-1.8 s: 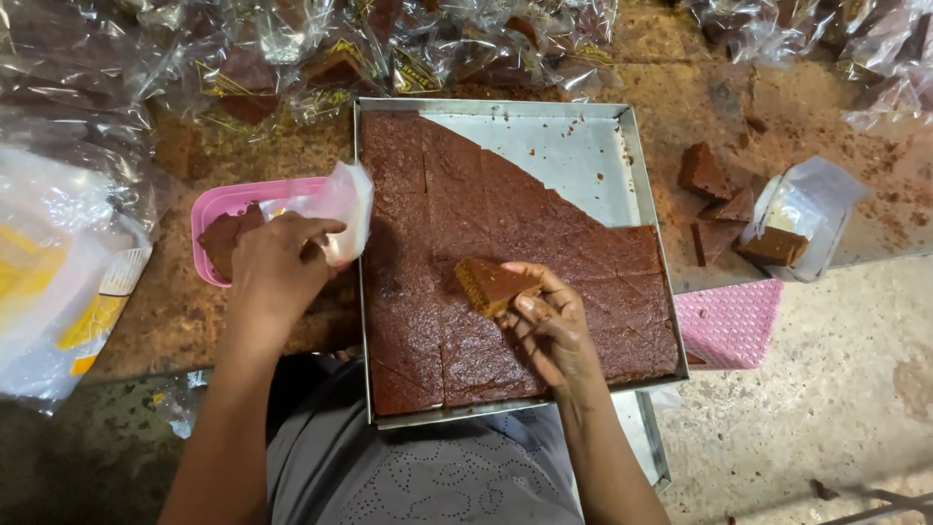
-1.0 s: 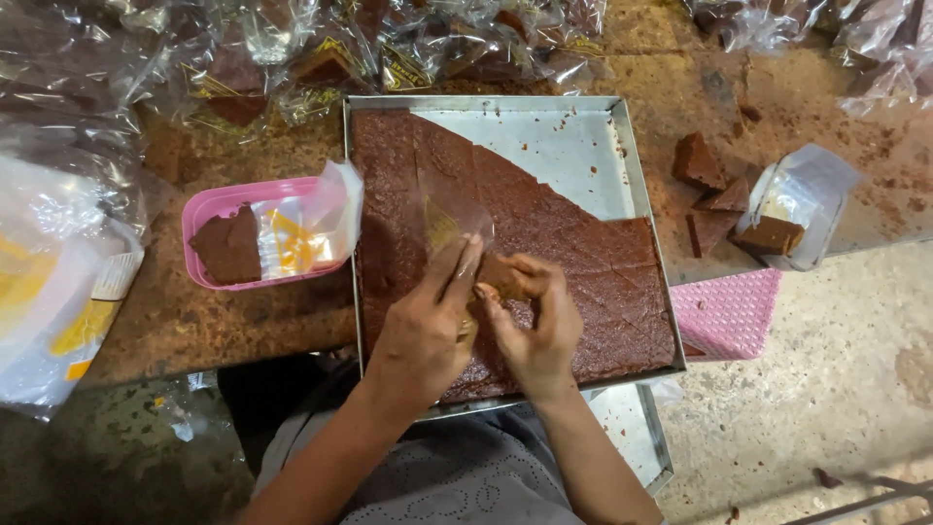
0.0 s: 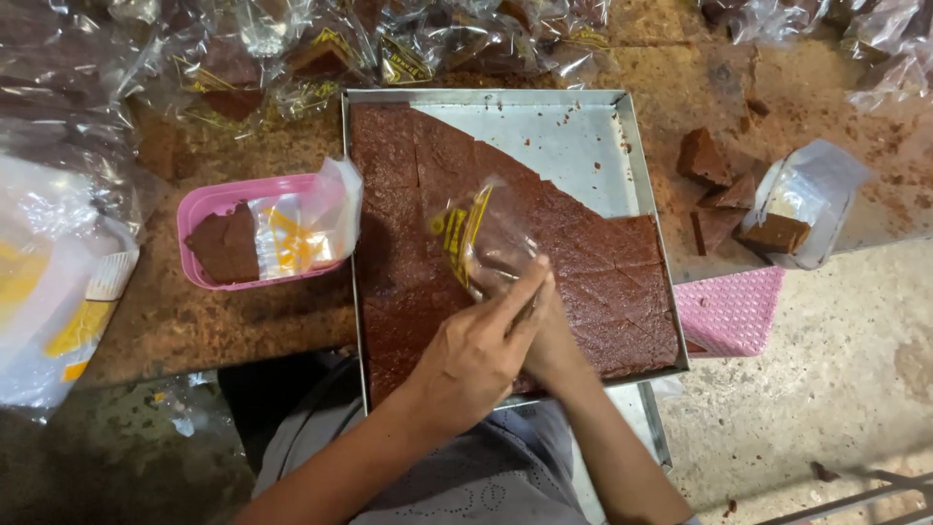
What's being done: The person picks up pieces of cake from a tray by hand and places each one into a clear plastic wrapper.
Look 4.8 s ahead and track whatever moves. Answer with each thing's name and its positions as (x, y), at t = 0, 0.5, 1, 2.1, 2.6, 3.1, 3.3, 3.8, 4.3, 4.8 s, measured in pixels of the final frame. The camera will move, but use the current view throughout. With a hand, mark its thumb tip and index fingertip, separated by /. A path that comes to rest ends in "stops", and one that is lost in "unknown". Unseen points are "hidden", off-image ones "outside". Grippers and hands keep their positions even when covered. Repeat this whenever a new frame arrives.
triangular brown cake piece: (500, 171) (504, 165) (498, 210) (557, 40) hidden hidden hidden hidden hidden hidden
triangular brown cake piece: (449, 143) (449, 143) (449, 143) (449, 143) (451, 124) (550, 180) (538, 201) hidden hidden hidden
triangular brown cake piece: hidden hidden hidden hidden (451, 157) (451, 157) (451, 157) (446, 191) (474, 232) hidden
clear plastic wrapper with yellow print: (293, 236) hidden hidden (545, 34) hidden hidden hidden hidden hidden hidden
clear plastic wrapper with yellow print: hidden hidden hidden (269, 226) hidden hidden hidden (341, 239) (462, 230) hidden
clear plastic wrapper with yellow print: hidden hidden hidden hidden hidden hidden hidden hidden (291, 232) (344, 226)
left hand: (518, 323)/(546, 285) (327, 223)/(329, 202) (310, 231)/(327, 224) (404, 223)/(392, 153) (339, 221)/(314, 211) (321, 224)/(319, 219) (315, 228)/(319, 221) (356, 260)/(362, 216) (500, 308)/(532, 263) (325, 218)/(329, 201)
right hand: (487, 282)/(477, 256) (485, 153)/(506, 156) (537, 221)/(526, 199) (577, 77)/outside (456, 146)/(468, 117) (596, 167)/(575, 203) (541, 186)/(557, 161) (460, 219)/(458, 188) (490, 248)/(495, 208) (437, 189)/(450, 175)

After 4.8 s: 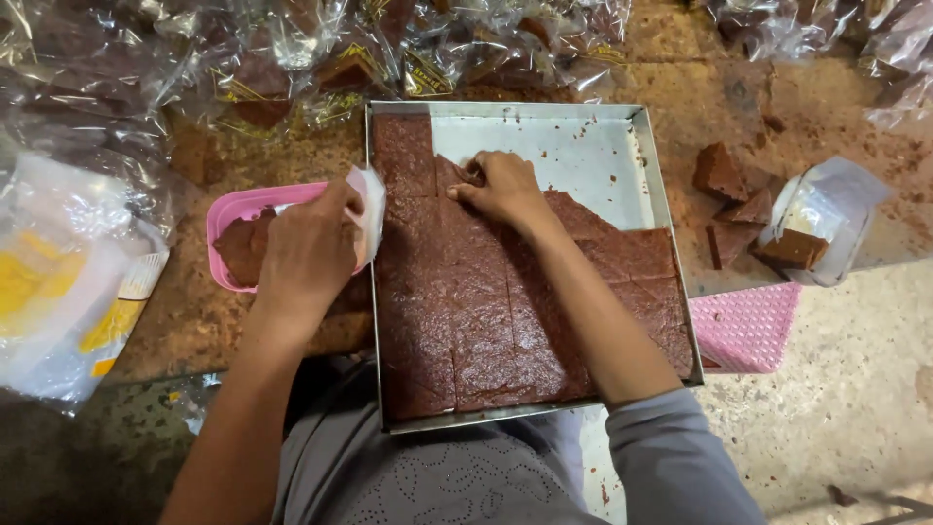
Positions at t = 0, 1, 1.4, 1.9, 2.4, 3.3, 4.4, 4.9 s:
triangular brown cake piece: hidden (570, 217) (570, 217) (561, 215) (707, 231) stops
triangular brown cake piece: (456, 178) (513, 261) (525, 313) hidden hidden hidden hidden hidden
triangular brown cake piece: hidden hidden (593, 224) (593, 224) (593, 224) (586, 251) (489, 230) (561, 302)
clear plastic wrapper with yellow print: (373, 239) (494, 229) (527, 316) hidden hidden hidden hidden hidden
clear plastic wrapper with yellow print: hidden (328, 244) (328, 244) hidden hidden hidden (484, 225) (561, 298)
left hand: (349, 228)/(353, 212) (497, 303)/(523, 245) (505, 316)/(540, 265) (347, 221)/(344, 206) (350, 231)/(343, 204) (323, 260)/(345, 237) (499, 302)/(517, 238) (412, 217)/(415, 209)
right hand: (456, 202)/(468, 188) (512, 271)/(527, 260) (553, 315)/(521, 327) (573, 244)/(585, 223) (724, 254)/(723, 232) (586, 269)/(616, 221) (497, 296)/(500, 268) (566, 278)/(555, 247)

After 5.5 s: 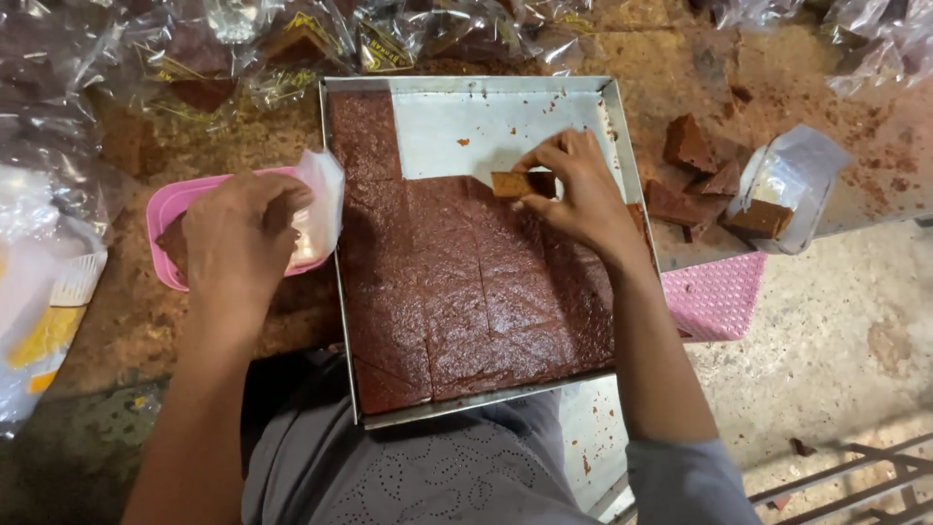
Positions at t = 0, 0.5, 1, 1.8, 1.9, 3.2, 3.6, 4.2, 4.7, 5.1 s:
triangular brown cake piece: (523, 184) (504, 297) (503, 262) (802, 96) hidden hidden hidden hidden hidden hidden
triangular brown cake piece: (629, 220) (629, 220) (629, 220) (629, 220) (629, 220) (507, 297) (504, 288) (764, 67) hidden hidden
triangular brown cake piece: (618, 244) (618, 244) (618, 244) (618, 244) (618, 244) (618, 244) (618, 244) (618, 244) (635, 237) (684, 220)
clear plastic wrapper with yellow print: hidden (391, 196) (449, 240) (804, 89) hidden hidden hidden hidden hidden hidden
clear plastic wrapper with yellow print: hidden (276, 235) (276, 235) hidden hidden (406, 221) (469, 247) (773, 68) hidden hidden
left hand: (298, 226)/(298, 195) (423, 290)/(448, 211) (478, 300)/(501, 222) (346, 198)/(340, 150) (348, 209)/(325, 159) (443, 307)/(469, 238) (481, 315)/(505, 245) (344, 200)/(286, 133) (315, 205)/(284, 181) (284, 234)/(261, 200)
right hand: (524, 209)/(522, 172) (535, 304)/(525, 268) (510, 276)/(515, 277) (743, 160)/(737, 171) (789, 107)/(810, 64) (518, 316)/(528, 271) (493, 300)/(509, 292) (790, 169)/(790, 174) (610, 253)/(617, 223) (719, 216)/(650, 200)

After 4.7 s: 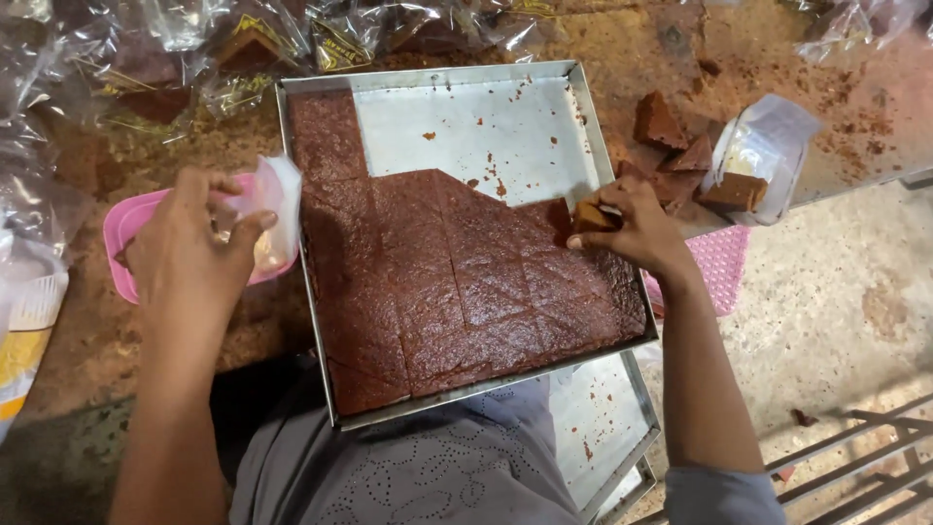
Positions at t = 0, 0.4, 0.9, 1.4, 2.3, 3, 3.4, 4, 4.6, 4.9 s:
triangular brown cake piece: (595, 219) (633, 200) (516, 301) (502, 281) (700, 92) stops
triangular brown cake piece: (547, 216) (547, 216) (547, 216) (547, 216) (548, 199) (705, 98) (670, 117) stops
triangular brown cake piece: (532, 239) (532, 239) (532, 239) (532, 239) (532, 239) (532, 239) (531, 231) (681, 147) (651, 162) (651, 162)
triangular brown cake piece: hidden hidden (611, 251) (611, 251) (611, 251) (611, 251) (611, 251) (611, 251) (613, 243) (485, 301)
clear plastic wrapper with yellow print: (224, 238) (220, 235) (423, 274) (428, 287) (342, 242) (343, 247) (338, 249) (342, 244) (344, 243) (396, 220)
left hand: (267, 215)/(230, 193) (234, 247)/(204, 214) (430, 274)/(417, 245) (392, 287)/(371, 271) (392, 282)/(404, 260) (387, 268)/(382, 257) (382, 273)/(384, 255) (380, 270)/(385, 254) (381, 278)/(396, 231) (433, 292)/(448, 223)
right hand: (575, 238)/(582, 206) (671, 190)/(605, 180) (512, 294)/(475, 217) (507, 258)/(488, 256) (552, 230)/(551, 201) (708, 118)/(720, 93) (526, 271)/(533, 237) (685, 137)/(704, 115) (616, 265)/(619, 216) (518, 316)/(499, 277)

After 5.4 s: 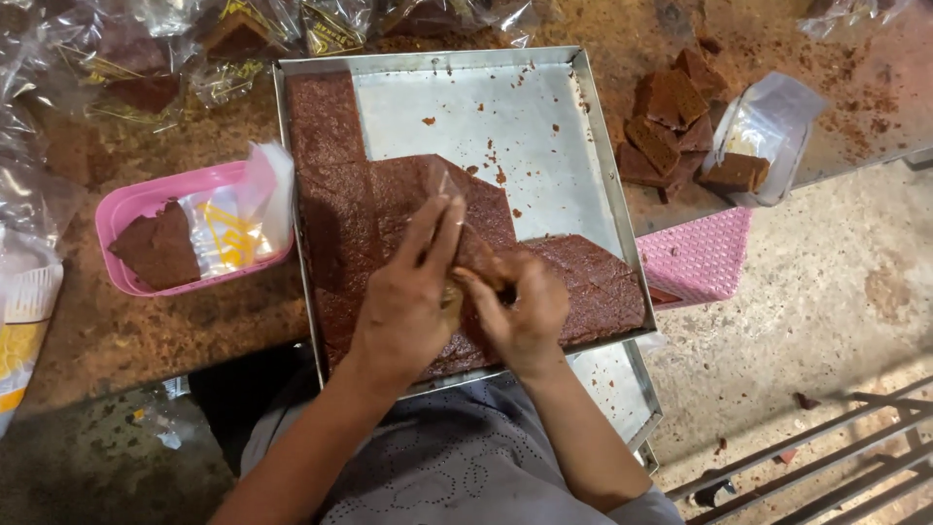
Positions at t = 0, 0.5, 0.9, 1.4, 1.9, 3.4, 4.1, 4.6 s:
triangular brown cake piece: (478, 260) (457, 234) (670, 145) hidden hidden hidden hidden hidden
triangular brown cake piece: (599, 262) (599, 262) (599, 262) (612, 266) (602, 241) hidden hidden hidden
triangular brown cake piece: (558, 248) (558, 248) (558, 248) (558, 248) (558, 248) (559, 256) (483, 276) (435, 209)
clear plastic wrapper with yellow print: (437, 204) (447, 223) (666, 143) hidden hidden hidden hidden hidden
clear plastic wrapper with yellow print: hidden hidden hidden hidden hidden hidden (324, 170) (428, 205)
left hand: (453, 284)/(465, 202) (475, 311)/(504, 279) (249, 198)/(219, 163) (274, 201)/(255, 189) (230, 230)/(249, 198) (235, 195)/(255, 171) (377, 264)/(382, 180) (473, 283)/(502, 252)
right hand: (473, 278)/(497, 267) (441, 289)/(440, 266) (728, 181)/(697, 187) (585, 289)/(592, 247) (599, 260)/(603, 233) (553, 265)/(551, 243) (510, 290)/(501, 253) (451, 265)/(453, 240)

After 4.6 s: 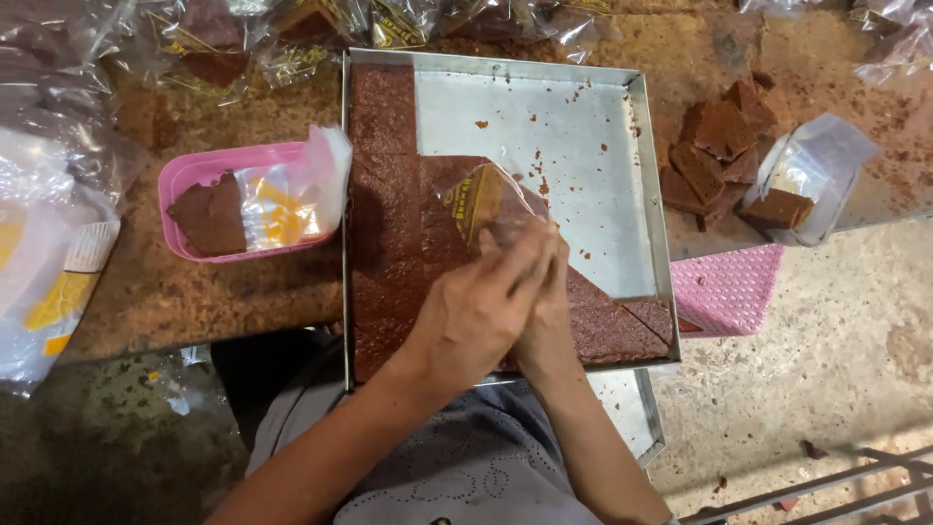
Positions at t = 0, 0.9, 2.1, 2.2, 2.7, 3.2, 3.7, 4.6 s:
triangular brown cake piece: (580, 287) (579, 287) (523, 222) (520, 231) hidden hidden hidden hidden
triangular brown cake piece: (653, 314) (653, 314) (653, 314) (653, 314) (653, 314) (678, 288) (565, 269) (504, 250)
clear plastic wrapper with yellow print: (278, 209) hidden (516, 215) (516, 225) hidden hidden hidden hidden
clear plastic wrapper with yellow print: hidden hidden (281, 209) (281, 209) (315, 195) (346, 183) (373, 171) (500, 239)
left hand: (517, 286)/(551, 258) (306, 169)/(312, 160) (529, 294)/(554, 266) (533, 314)/(561, 279) (314, 165)/(301, 138) (296, 179)/(315, 165) (388, 212)/(398, 194) (528, 313)/(572, 285)
right hand: (495, 265)/(500, 241) (576, 292)/(586, 290) (549, 242)/(566, 223) (548, 248)/(558, 215) (799, 135)/(808, 95) (656, 310)/(656, 292) (581, 283)/(569, 243) (517, 316)/(509, 297)

